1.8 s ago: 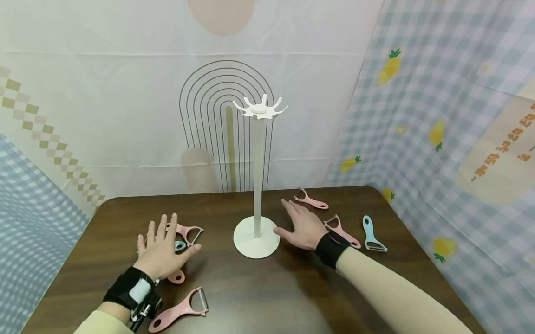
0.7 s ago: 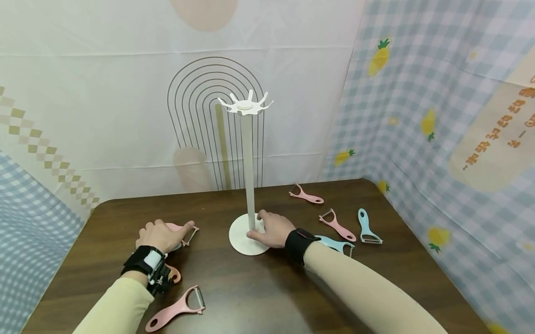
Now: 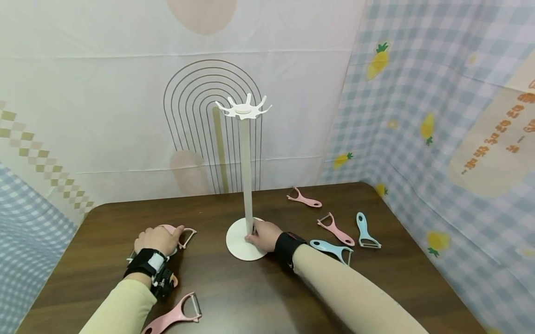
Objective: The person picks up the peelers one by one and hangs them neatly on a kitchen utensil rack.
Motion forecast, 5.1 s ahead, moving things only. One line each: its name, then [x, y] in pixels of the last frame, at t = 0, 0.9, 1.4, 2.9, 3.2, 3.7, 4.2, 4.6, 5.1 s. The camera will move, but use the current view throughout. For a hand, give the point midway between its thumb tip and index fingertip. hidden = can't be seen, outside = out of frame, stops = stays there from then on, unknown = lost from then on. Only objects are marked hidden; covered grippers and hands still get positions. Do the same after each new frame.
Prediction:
pink peeler: [176, 232] [177, 229] [180, 219] [228, 123] [229, 122] [229, 121] [231, 124] stops
left hand: [176, 233] [179, 235] [183, 226] [233, 135] [235, 133] [235, 130] [236, 135] [218, 152] [196, 217]

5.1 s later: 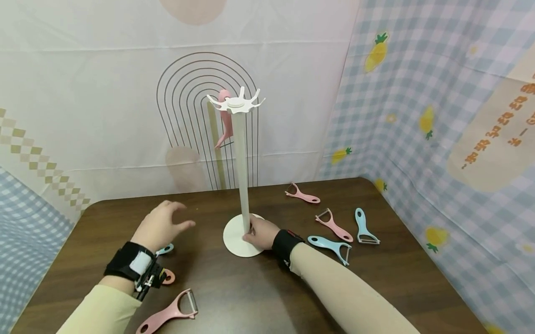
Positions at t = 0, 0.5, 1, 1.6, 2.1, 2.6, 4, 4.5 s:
light blue peeler: [164, 250] [164, 250] [164, 250] [158, 248] [163, 246] [165, 243] [197, 137] [203, 115]
left hand: [192, 214] [165, 243] [159, 247] [159, 251] [158, 251] [160, 247] [197, 143] [205, 121]

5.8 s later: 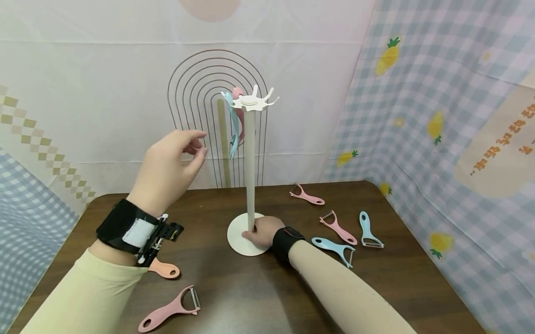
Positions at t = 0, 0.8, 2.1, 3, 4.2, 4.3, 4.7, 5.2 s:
orange peeler: [160, 268] [160, 268] [161, 267] [160, 267] [195, 168] [198, 159] [214, 129] [222, 125]
left hand: [206, 143] [164, 242] [157, 268] [159, 267] [196, 169] [200, 160] [217, 131] [225, 127]

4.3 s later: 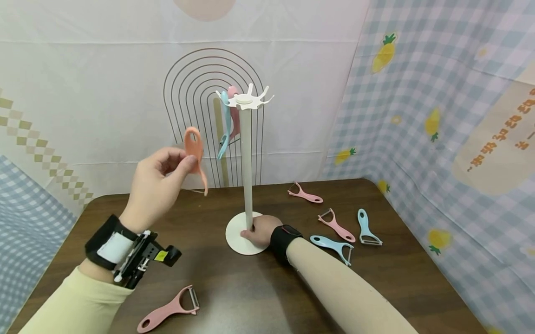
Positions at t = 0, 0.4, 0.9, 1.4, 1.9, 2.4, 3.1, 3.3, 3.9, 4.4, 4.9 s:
orange peeler: [195, 159] [211, 128] [219, 124] [221, 133] [229, 132] stops
pink peeler: [170, 308] [170, 308] [170, 308] [170, 308] [170, 308] [170, 308] [171, 308] [171, 308] [171, 305] [167, 301] [170, 269]
left hand: [196, 160] [212, 130] [220, 126] [222, 131] [206, 147] [201, 226] [176, 305] [173, 310] [171, 312] [164, 308] [171, 274]

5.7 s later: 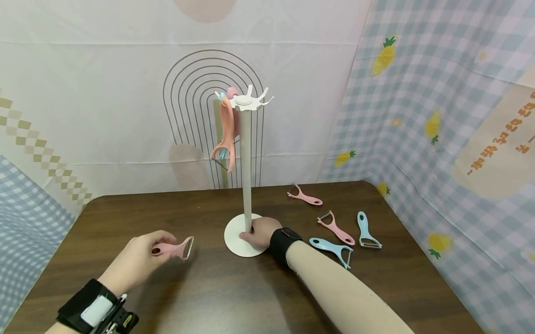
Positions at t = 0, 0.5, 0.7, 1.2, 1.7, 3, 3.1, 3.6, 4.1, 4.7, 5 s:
pink peeler: [173, 250] [176, 236] [175, 232] [174, 205] [184, 174] [233, 120] [234, 120] [241, 124] [240, 141] stops
left hand: [177, 247] [176, 234] [174, 225] [174, 200] [189, 171] [239, 122] [240, 122] [243, 127] [229, 138] [200, 165] [208, 184]
right hand: [246, 233] [246, 233] [246, 233] [246, 233] [247, 234] [247, 233] [247, 233] [246, 232] [247, 232] [252, 237] [269, 234]

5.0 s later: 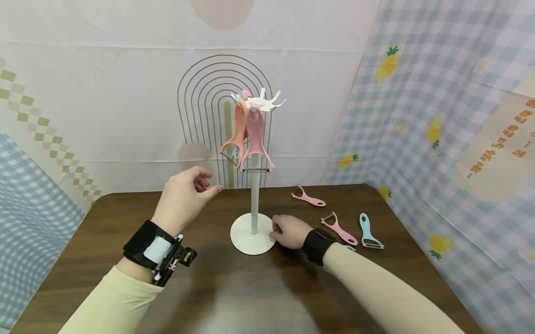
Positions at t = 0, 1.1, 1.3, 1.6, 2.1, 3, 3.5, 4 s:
light blue peeler: [349, 248] [349, 248] [333, 243] [336, 244] [337, 243] [319, 224] [291, 144] [275, 98]
left hand: [219, 182] [264, 225] [263, 225] [261, 229] stops
right hand: [275, 233] [332, 244] [331, 244] [334, 244] [333, 246] [323, 227] [292, 151] [273, 105]

